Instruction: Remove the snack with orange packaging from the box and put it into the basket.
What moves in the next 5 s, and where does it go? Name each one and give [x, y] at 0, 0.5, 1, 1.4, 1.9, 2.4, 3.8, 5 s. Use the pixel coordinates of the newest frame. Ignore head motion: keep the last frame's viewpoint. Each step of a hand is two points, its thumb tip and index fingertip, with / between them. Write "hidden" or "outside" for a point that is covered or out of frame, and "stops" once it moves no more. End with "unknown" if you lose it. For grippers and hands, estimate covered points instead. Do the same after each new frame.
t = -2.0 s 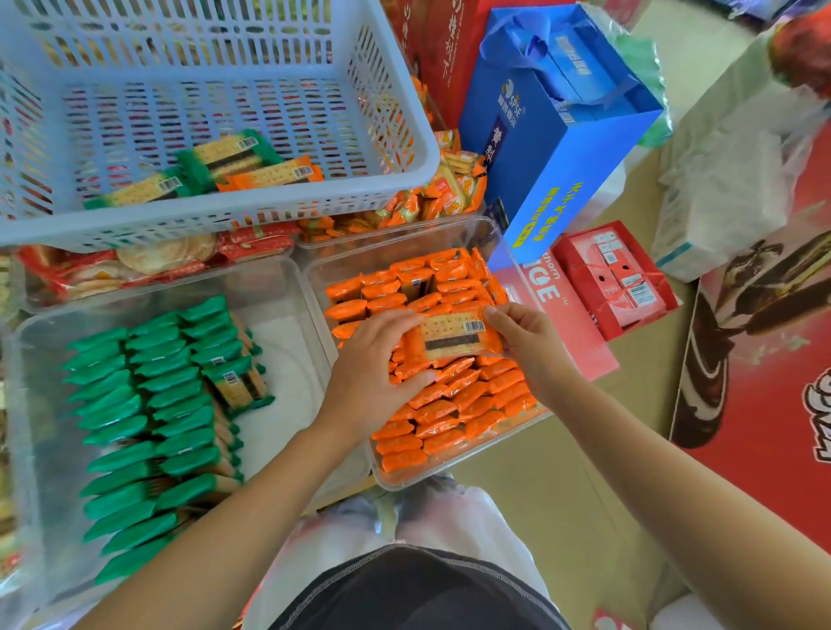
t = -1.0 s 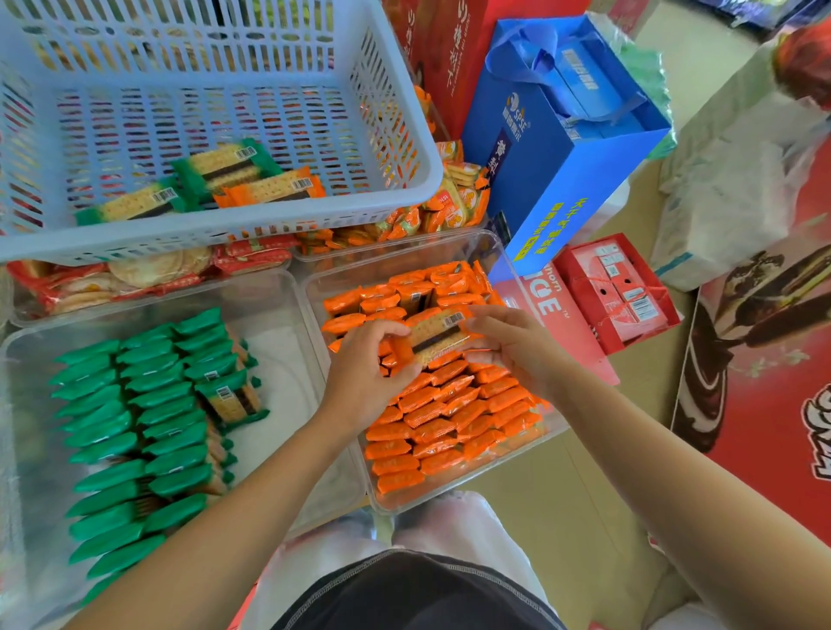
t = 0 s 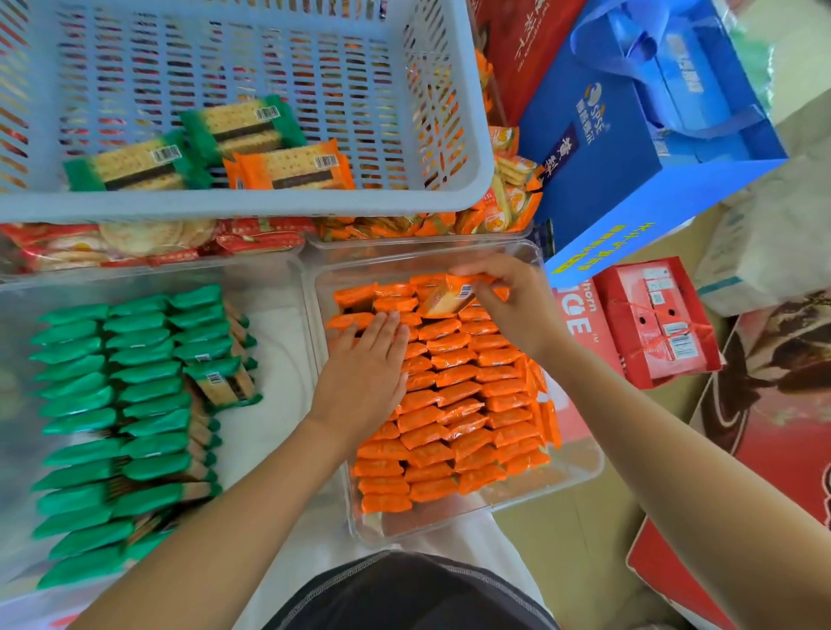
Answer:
orange cracker packet: hidden hidden hidden [433, 293] [466, 305] [474, 357] [454, 373] [443, 292]
left hand: [410, 368]/[403, 319] [397, 371]/[397, 326] [404, 358]/[398, 310] [402, 357]/[398, 313] [411, 322]/[397, 290] [434, 366]/[442, 344] [400, 338]/[426, 372] [405, 362]/[406, 312]
right hand: [480, 280]/[456, 267] [449, 313]/[443, 305] [446, 299]/[440, 284] [448, 291]/[446, 293] [497, 304]/[510, 301] [524, 328]/[527, 355] [503, 351]/[500, 363] [463, 293]/[450, 276]

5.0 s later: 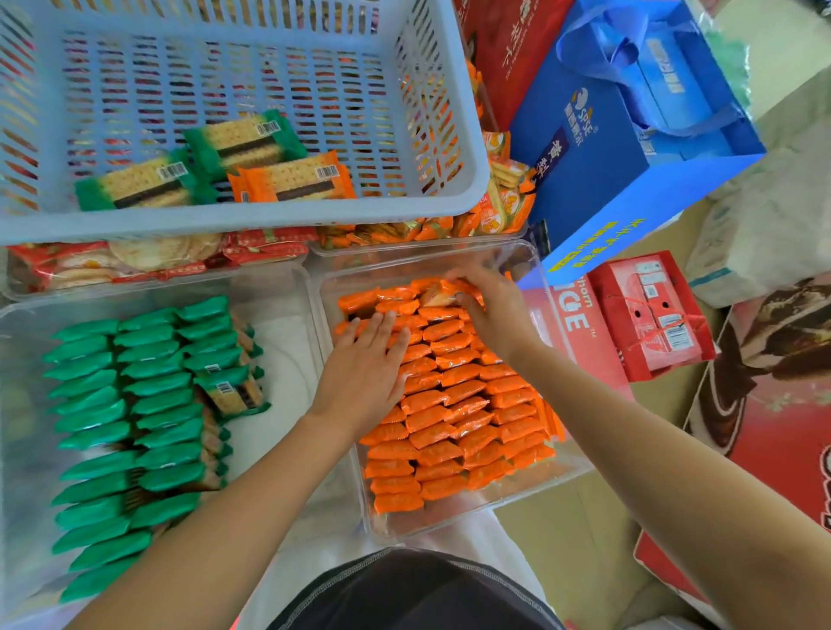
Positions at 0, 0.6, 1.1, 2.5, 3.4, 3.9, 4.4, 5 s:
orange cracker packet: hidden [431, 281] [429, 282] [467, 347] [475, 362] [471, 355] [470, 332] [438, 273]
left hand: [411, 362]/[409, 314] [402, 355]/[398, 317] [401, 355]/[396, 320] [434, 343]/[434, 332] [451, 386]/[437, 345] [436, 357]/[434, 361] [441, 364]/[431, 328] [428, 345]/[409, 290]
right hand: [464, 294]/[450, 278] [442, 322]/[438, 295] [446, 289]/[444, 278] [503, 315]/[491, 329] [522, 342]/[504, 333] [518, 343]/[514, 342] [495, 321]/[497, 302] [461, 267]/[444, 249]

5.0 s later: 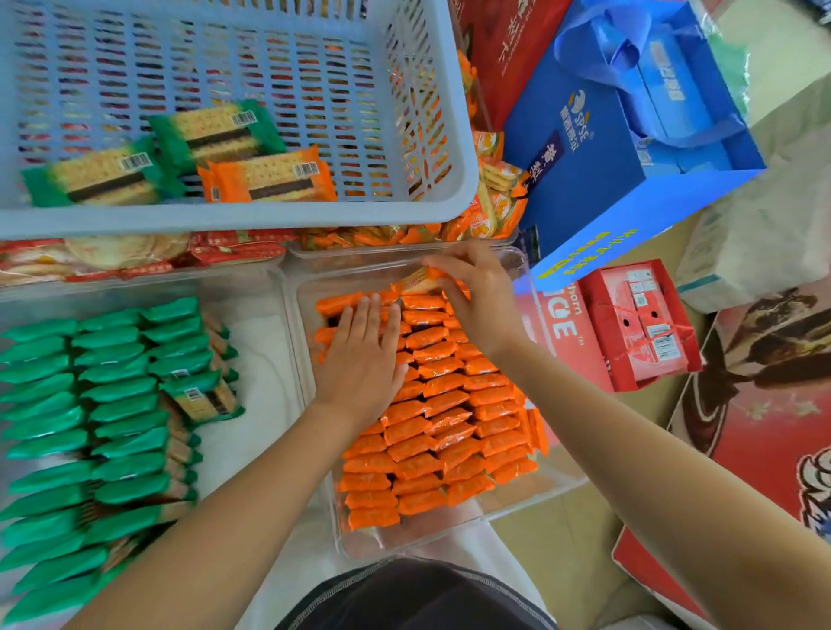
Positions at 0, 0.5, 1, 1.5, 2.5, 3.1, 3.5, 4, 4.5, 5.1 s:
orange cracker packet: hidden hidden hidden hidden hidden hidden [525, 472] [538, 452] [547, 451] [534, 448]
left hand: [411, 353]/[392, 296] [410, 357]/[392, 299] [408, 356]/[393, 300] [462, 501]/[464, 444] [467, 536]/[479, 470] [466, 532]/[479, 471] [466, 543]/[477, 472] [500, 468]/[499, 458] [491, 469]/[510, 448] [513, 480]/[515, 434]
right hand: [447, 274]/[430, 254] [442, 278]/[427, 262] [418, 323]/[413, 298] [500, 428]/[496, 419] [517, 466]/[522, 453] [529, 465]/[528, 468] [549, 463]/[549, 467] [584, 439]/[581, 439] [595, 436]/[566, 434] [585, 437]/[569, 408]

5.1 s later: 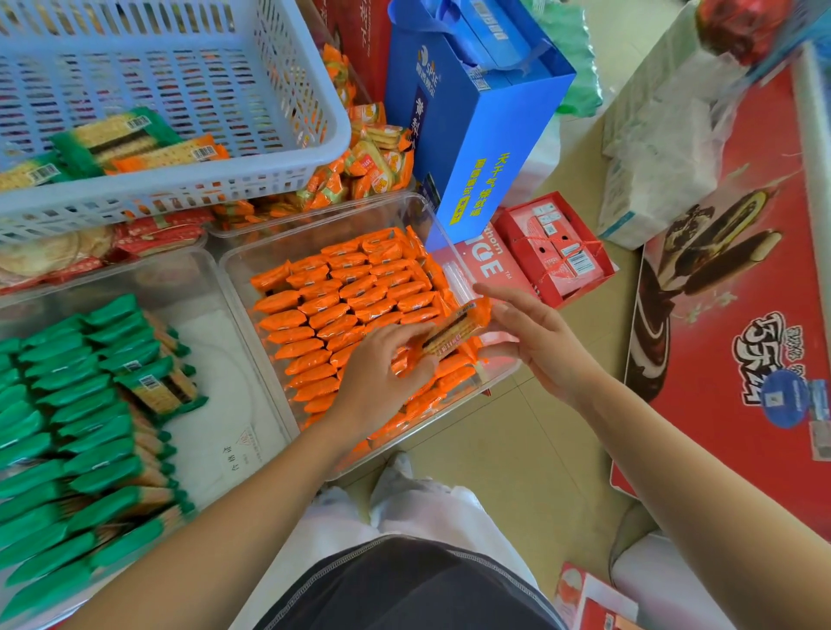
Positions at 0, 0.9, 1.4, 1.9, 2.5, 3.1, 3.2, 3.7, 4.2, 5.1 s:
orange cracker packet: [453, 333] [489, 344] [470, 367] [487, 363] [473, 373] [458, 383] hidden hidden hidden hidden
left hand: [438, 357]/[439, 330] [440, 399]/[442, 381] [444, 420]/[439, 398] [451, 408]/[449, 376] [429, 403]/[437, 383] [436, 407]/[447, 379] [436, 407]/[446, 379] [432, 403]/[435, 384] [415, 401]/[419, 379] [408, 395]/[432, 360]
right hand: [490, 310]/[474, 293] [501, 338]/[489, 320] [481, 363]/[465, 355] [507, 360]/[487, 347] [476, 380]/[462, 370] [459, 385]/[457, 381] [459, 378]/[459, 375] [470, 350]/[465, 353] [462, 365]/[458, 356] [470, 365]/[467, 365]

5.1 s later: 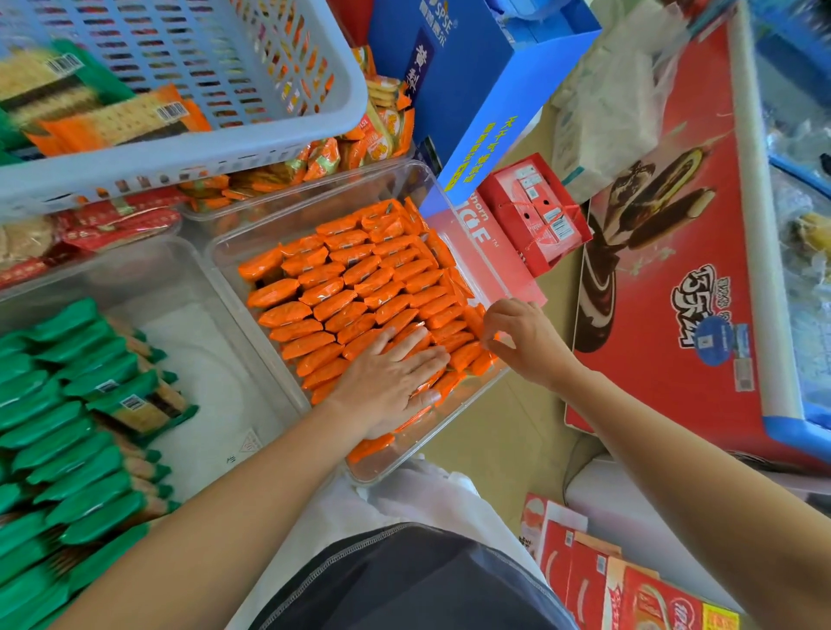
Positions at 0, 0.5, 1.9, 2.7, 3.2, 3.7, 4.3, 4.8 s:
orange cracker packet: [467, 353] [467, 354] [494, 311] [484, 322] [480, 318] [479, 311] [516, 310] [489, 343]
left hand: [442, 389]/[452, 346] [444, 387]/[451, 348] [467, 360]/[446, 312] [440, 327]/[442, 329] [473, 343]/[454, 299] [440, 303]/[467, 318] [455, 373]/[467, 370] [437, 381]/[453, 357]
right hand: [485, 346]/[485, 347] [484, 345]/[486, 345] [539, 290]/[534, 297] [533, 307]/[511, 316] [522, 296]/[506, 287] [524, 309]/[532, 309] [540, 303]/[538, 285] [503, 340]/[491, 326]

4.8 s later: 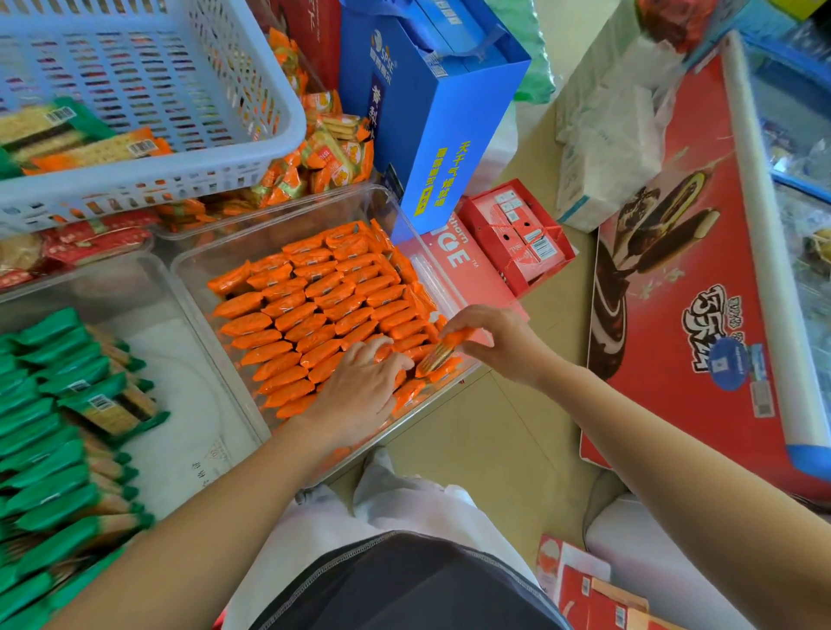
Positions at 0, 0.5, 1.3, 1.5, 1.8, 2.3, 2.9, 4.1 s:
orange cracker packet: [441, 351] [428, 365] hidden hidden hidden hidden hidden hidden
orange cracker packet: hidden hidden hidden hidden hidden [408, 346] [422, 322] [406, 333]
left hand: [392, 389]/[409, 366] [383, 389]/[406, 359] [379, 399]/[386, 374] [380, 398]/[395, 360] [379, 398]/[396, 357] [376, 397]/[396, 355] [392, 339]/[384, 310] [370, 317]/[395, 358]
right hand: [455, 348]/[442, 334] [449, 370]/[434, 360] [418, 350]/[421, 352] [415, 361]/[417, 348] [417, 359]/[416, 359] [429, 343]/[429, 343] [451, 295]/[454, 299] [436, 316]/[445, 317]

